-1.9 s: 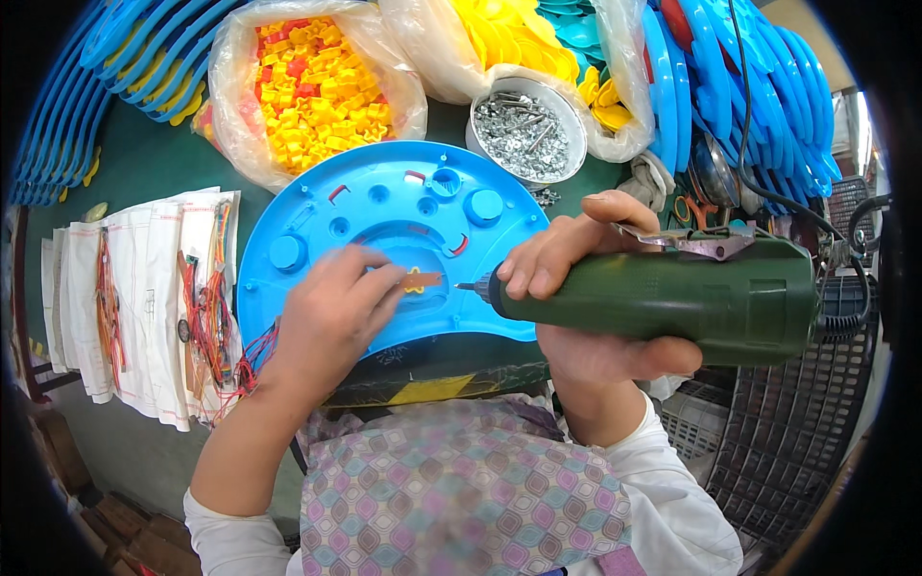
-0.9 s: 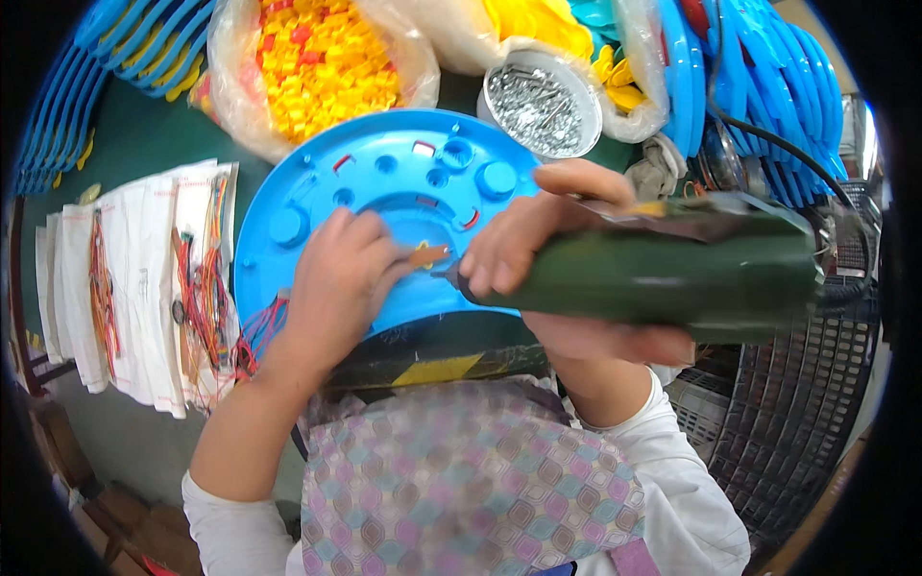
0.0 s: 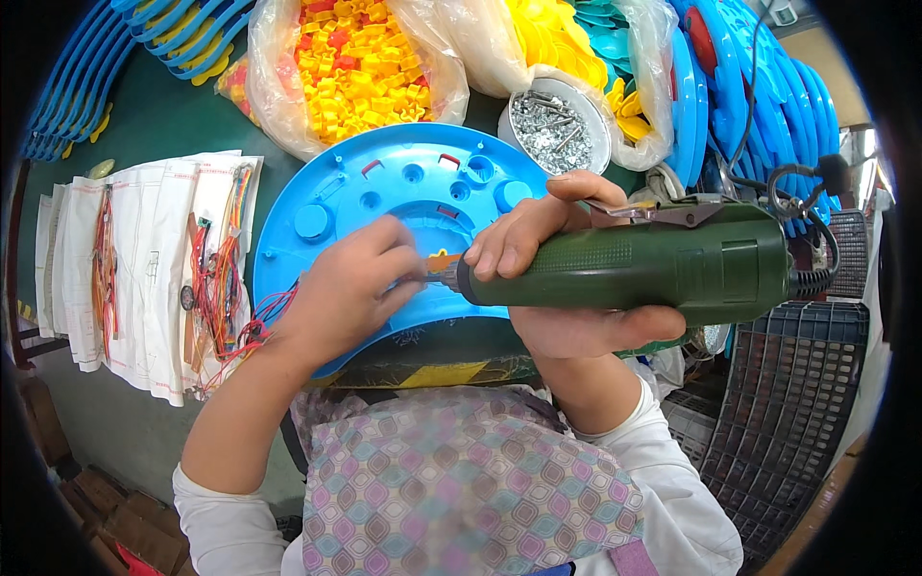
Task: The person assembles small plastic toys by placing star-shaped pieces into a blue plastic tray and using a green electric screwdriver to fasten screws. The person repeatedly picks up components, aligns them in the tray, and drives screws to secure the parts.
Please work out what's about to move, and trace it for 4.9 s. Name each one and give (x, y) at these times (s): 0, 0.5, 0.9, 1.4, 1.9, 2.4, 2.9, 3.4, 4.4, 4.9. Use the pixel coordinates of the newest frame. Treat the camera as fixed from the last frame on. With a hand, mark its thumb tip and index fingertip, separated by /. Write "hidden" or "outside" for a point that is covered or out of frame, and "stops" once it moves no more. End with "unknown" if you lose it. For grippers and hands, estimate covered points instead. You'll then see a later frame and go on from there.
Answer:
green electric screwdriver: (634, 265) (635, 255) (629, 254) (603, 251) (598, 227) (329, 222) (353, 256) (398, 237) (423, 227) (440, 225)
wired orange circuit board: (436, 264) (435, 261) (428, 261) (417, 266) (403, 272) hidden hidden hidden (388, 281) (403, 276)
bundle of red and yellow wires: (215, 292) (215, 292) (215, 292) (215, 292) (215, 292) (212, 291) (225, 298) (194, 326) (186, 282) (186, 282)
left hand: (412, 294)/(415, 272) (413, 279)/(410, 268) (416, 282)/(403, 265) (412, 282)/(407, 272) (378, 389)/(369, 362) (191, 301)/(213, 306) (228, 309)/(229, 323) (157, 331)/(170, 333) (157, 271)/(136, 267) (326, 344)/(312, 334)
right hand: (695, 360)/(560, 161) (688, 354)/(560, 158) (678, 355)/(523, 157) (589, 347)/(467, 190) (667, 297)/(502, 132) (301, 295)/(308, 282) (344, 332)/(334, 320) (386, 290)/(357, 283) (403, 282)/(370, 266) (417, 280)/(383, 255)

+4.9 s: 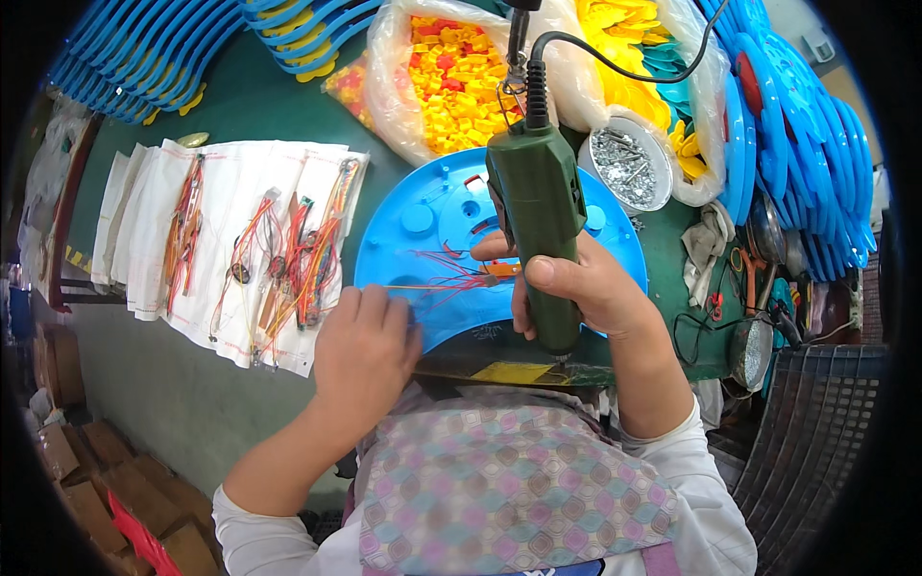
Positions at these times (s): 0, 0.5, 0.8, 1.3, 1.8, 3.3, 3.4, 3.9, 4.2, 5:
green electric screwdriver: (540, 228) (621, 214) (645, 215) (713, 219) (765, 254) (749, 310) (744, 310) (732, 302) (732, 300) (758, 273)
blue plastic tray: (497, 242) (497, 242) (497, 242) (497, 242) (497, 242) (498, 254) (496, 255) stops
wired orange circuit board: (501, 269) (535, 267) (515, 269) (514, 270) (530, 271) (543, 258) stops
left hand: (410, 329)/(400, 318) (516, 223)/(521, 202) (543, 196)/(537, 180) (544, 208)/(555, 193) (536, 209)/(557, 191) (584, 316)/(589, 286) (576, 322)/(582, 291) (568, 327)/(571, 300) (569, 327)/(570, 300) (575, 318)/(588, 298)
right hand: (525, 264)/(483, 251) (634, 235)/(547, 210) (648, 226)/(588, 211) (733, 217)/(645, 199) (772, 249)/(739, 201) (764, 381)/(717, 254) (762, 378)/(713, 255) (745, 367)/(690, 250) (745, 366)/(684, 252) (765, 304)/(729, 218)

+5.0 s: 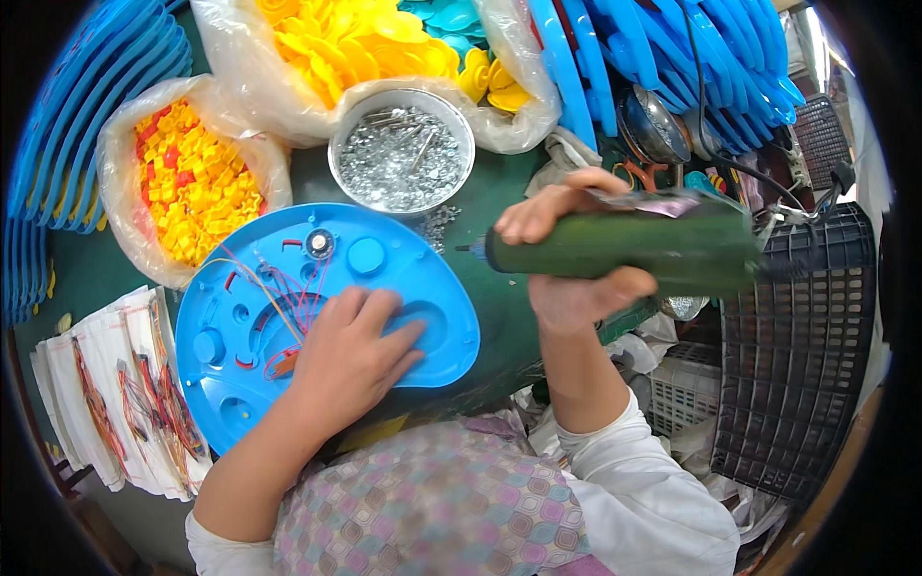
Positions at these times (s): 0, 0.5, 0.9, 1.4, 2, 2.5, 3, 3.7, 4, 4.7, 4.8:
green electric screwdriver: (627, 245) (642, 237) (658, 243) (413, 384) (230, 446) (227, 445) (212, 436) (600, 190) (548, 134) (564, 141) (573, 150)
blue plastic tray: (324, 312) (317, 312) (317, 312) (317, 312) (331, 294) (331, 294) (330, 298) (322, 325) stops
left hand: (412, 357)/(415, 332) (414, 286)/(414, 258) (427, 255)/(426, 239) (297, 377)/(268, 370) (245, 408)/(213, 382) (246, 409)/(216, 382) (246, 410)/(211, 383) (290, 266)/(285, 236) (377, 186)/(383, 183) (396, 203)/(400, 200) (400, 207)/(404, 201)
right hand: (646, 302)/(560, 166) (702, 297)/(597, 155) (719, 325)/(616, 151) (560, 481)/(310, 278) (238, 513)/(194, 372) (254, 515)/(195, 379) (220, 511)/(186, 396) (525, 172)/(554, 94) (501, 129)/(487, 88) (531, 137)/(505, 95) (558, 142)/(519, 95)

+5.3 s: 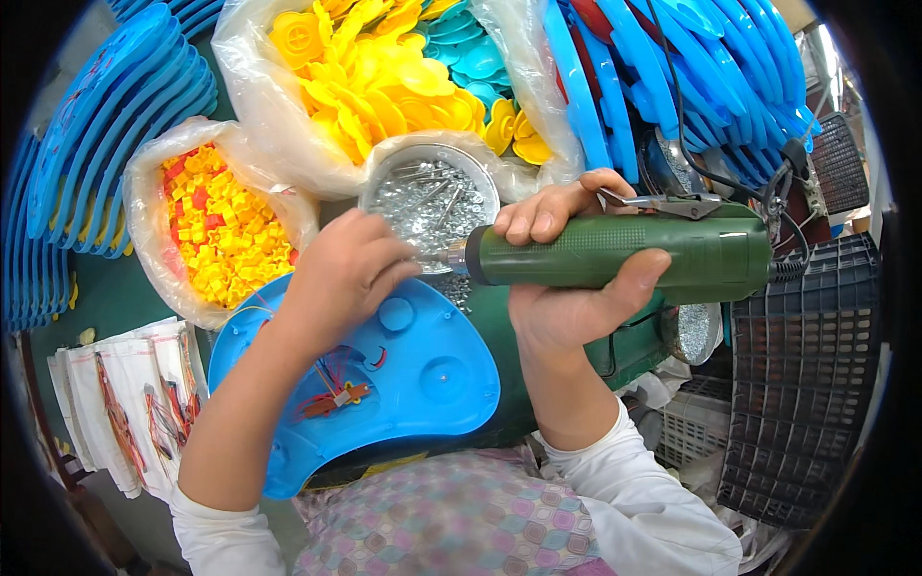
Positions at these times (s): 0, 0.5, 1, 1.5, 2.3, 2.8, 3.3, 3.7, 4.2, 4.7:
green electric screwdriver: (622, 251) (419, 335) (399, 316) (363, 279) (248, 349) (231, 345) (271, 317) (267, 313) (205, 296) (301, 314)
left hand: (408, 273)/(405, 260) (364, 313)/(357, 299) (357, 314)/(349, 302) (360, 314)/(352, 302) (340, 321)/(339, 301) (340, 327)/(332, 303) (342, 318)/(329, 306) stops
right hand: (683, 273)/(582, 165) (623, 333)/(484, 186) (552, 311)/(463, 187) (471, 273)/(428, 193) (498, 306)/(380, 180) (472, 316)/(375, 195) (421, 288)/(378, 187) (440, 287)/(383, 188) (319, 304)/(313, 211) (340, 318)/(332, 188)

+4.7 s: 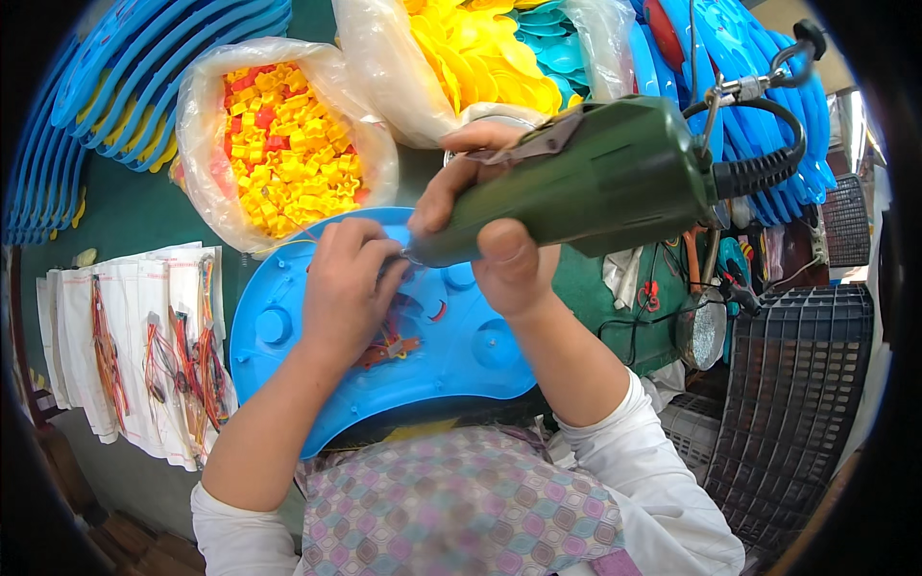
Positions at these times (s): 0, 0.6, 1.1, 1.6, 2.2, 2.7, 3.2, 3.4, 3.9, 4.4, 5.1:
green electric screwdriver: (576, 184) (666, 217) (638, 179) stops
left hand: (400, 268)/(393, 251) (329, 261)/(345, 242) (303, 372)/(297, 363) (354, 359)/(341, 347) (356, 293)/(386, 308) (332, 304)/(324, 275) (341, 289)/(345, 272) (349, 287)/(335, 262) (356, 300)/(338, 274) (359, 298)/(358, 267) (356, 310)/(359, 271)
right hand: (500, 230)/(457, 125) (684, 189)/(644, 180) (474, 289)/(483, 260) (378, 317)/(396, 296) (381, 306)/(354, 295) (348, 303)/(331, 287) (364, 286)/(354, 269) (376, 269)/(367, 257) (374, 257)/(369, 248) (394, 269)/(398, 259) (410, 291)/(409, 279)

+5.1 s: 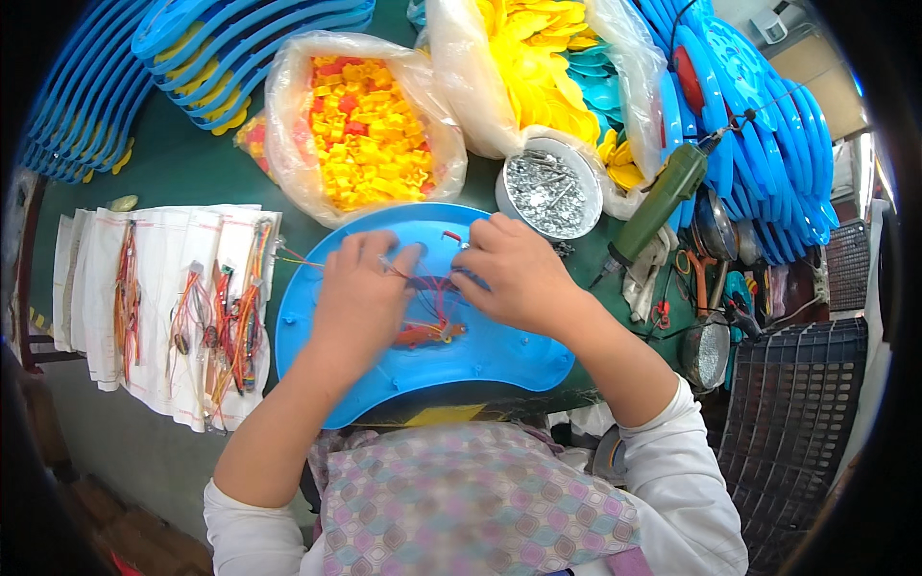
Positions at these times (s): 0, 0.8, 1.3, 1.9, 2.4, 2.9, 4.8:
blue plastic tray: (425, 302) (425, 302) (425, 302) (411, 298) outside outside outside
wired orange circuit board: (428, 334) (425, 338) (424, 337) (417, 330) outside outside outside
yellow plastic flower piece: hidden hidden hidden hidden hidden (563, 94) (333, 372)
left hand: (404, 291)/(414, 254) (373, 291)/(377, 268) (362, 328)/(345, 291) (267, 368)/(256, 333) (120, 28)/(120, 15) (124, 48)/(115, 35) (342, 346)/(356, 309)
right hand: (460, 278)/(462, 266) (399, 288)/(392, 276) (396, 290)/(394, 281) (405, 319)/(387, 285) (493, 286)/(488, 259) (561, 105)/(570, 95) (734, 114)/(743, 102)

